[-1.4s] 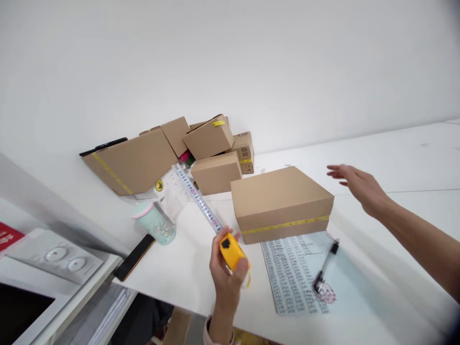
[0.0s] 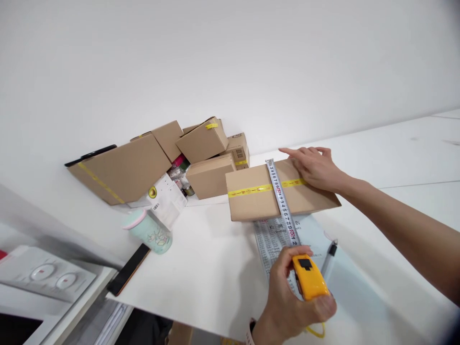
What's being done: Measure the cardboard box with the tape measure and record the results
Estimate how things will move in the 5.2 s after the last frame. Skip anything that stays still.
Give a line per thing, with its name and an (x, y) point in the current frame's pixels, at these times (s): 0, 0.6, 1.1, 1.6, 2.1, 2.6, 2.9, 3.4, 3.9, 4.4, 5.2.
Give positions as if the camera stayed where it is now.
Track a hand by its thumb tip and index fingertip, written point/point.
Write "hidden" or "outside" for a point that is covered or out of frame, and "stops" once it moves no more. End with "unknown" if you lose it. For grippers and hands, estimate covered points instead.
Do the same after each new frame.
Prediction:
cardboard box with yellow tape stripe: (280, 191) (280, 192) (280, 192) (280, 211) (273, 205) stops
yellow tape measure: (310, 278) (317, 282) (314, 286) (224, 247) (229, 241) (270, 292) (307, 338) (293, 274) (253, 190) stops
black and clear pen: (328, 263) (328, 263) (328, 263) (328, 263) (328, 263) (328, 263) (328, 263) (328, 263) (324, 272) (421, 279) (334, 242)
left hand: (337, 305)/(311, 253) (346, 311)/(316, 257) (346, 325)/(311, 259) (223, 243)/(221, 226) (240, 242)/(227, 225) unknown
right hand: (296, 163)/(279, 152) (291, 167)/(271, 163) (293, 167)/(273, 160) (314, 190)/(309, 184) (320, 211)/(313, 195) (373, 195)/(342, 208) (362, 203)/(361, 225) (319, 238)/(320, 257) (339, 248)/(328, 255) (361, 256)/(370, 264) (307, 249)/(320, 258)

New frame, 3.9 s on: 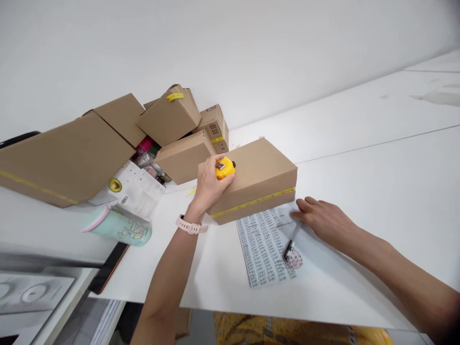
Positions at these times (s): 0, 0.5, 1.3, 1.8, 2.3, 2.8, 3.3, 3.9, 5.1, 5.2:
black and clear pen: (293, 240) (369, 238) (294, 210) (293, 212) (293, 210) stops
left hand: (231, 174)/(225, 156) (272, 240)/(282, 235) (273, 243)/(279, 237) stops
right hand: (309, 214)/(299, 221) (325, 220)/(333, 226) (280, 219)/(291, 226) (279, 220)/(290, 228) (279, 221)/(290, 227) stops

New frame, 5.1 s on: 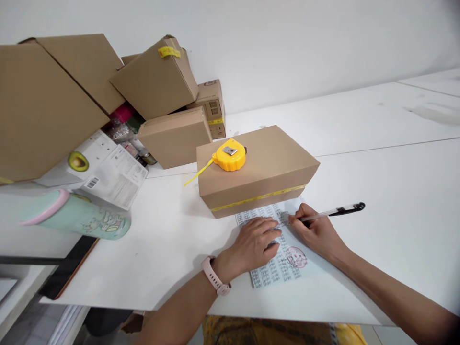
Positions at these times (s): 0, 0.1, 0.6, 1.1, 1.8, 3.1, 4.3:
yellow tape measure: (230, 155) (230, 155) (230, 155) (230, 155) (230, 155) (230, 155) (263, 183)
black and clear pen: (328, 214) (328, 214) (327, 214) (328, 212) (328, 212) (327, 212) (307, 231)
left hand: (278, 243)/(282, 236) (278, 243)/(282, 236) (278, 242)/(282, 236) (278, 242)/(282, 236) (277, 243)/(283, 236) (277, 243)/(283, 237) (282, 167)/(270, 165)
right hand: (288, 215)/(300, 225) (289, 216)/(300, 225) (288, 216)/(300, 224) (289, 216)/(300, 224) (289, 215)/(301, 224) (289, 216)/(301, 224) (358, 199)/(335, 194)

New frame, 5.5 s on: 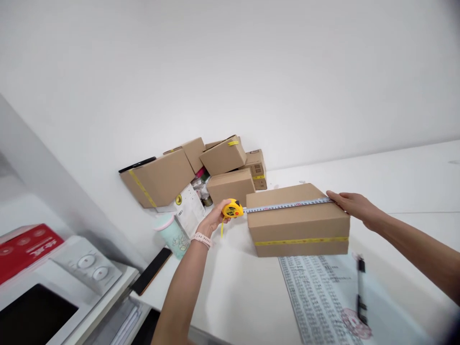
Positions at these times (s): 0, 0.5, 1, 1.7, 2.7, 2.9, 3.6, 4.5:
cardboard box with yellow tape stripe: (297, 220) (297, 220) (297, 220) (297, 220) (297, 220) (296, 215) (286, 197) (286, 198)
yellow tape measure: (232, 210) (235, 210) (301, 320) (329, 266) (245, 253) (243, 237) (295, 265) (309, 275)
left hand: (232, 200)/(236, 205) (235, 200)/(239, 204) outside/(316, 294) (334, 249)/(322, 240) (248, 246)/(242, 233) (244, 229)/(245, 218) (312, 268)/(303, 240) (323, 281)/(310, 250)

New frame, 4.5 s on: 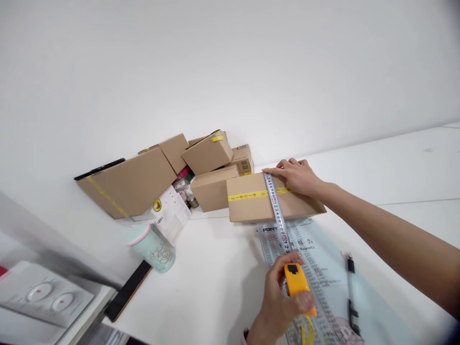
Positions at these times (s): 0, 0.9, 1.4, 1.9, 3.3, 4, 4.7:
cardboard box with yellow tape stripe: (273, 197) (273, 198) (276, 223) (280, 221) stops
yellow tape measure: (299, 286) (299, 286) outside hidden (252, 207) stops
black and clear pen: (351, 293) (351, 293) (351, 293) (351, 293) (388, 275) (372, 278) (370, 278)
left hand: (314, 300)/(299, 258) (315, 299)/(297, 257) (283, 343)/(282, 309) unknown
right hand: (284, 176)/(263, 171) (284, 175)/(263, 171) (310, 225)/(285, 211) (411, 231)/(398, 250) (350, 274)/(349, 282) (327, 278)/(344, 292) (327, 279)/(344, 293)

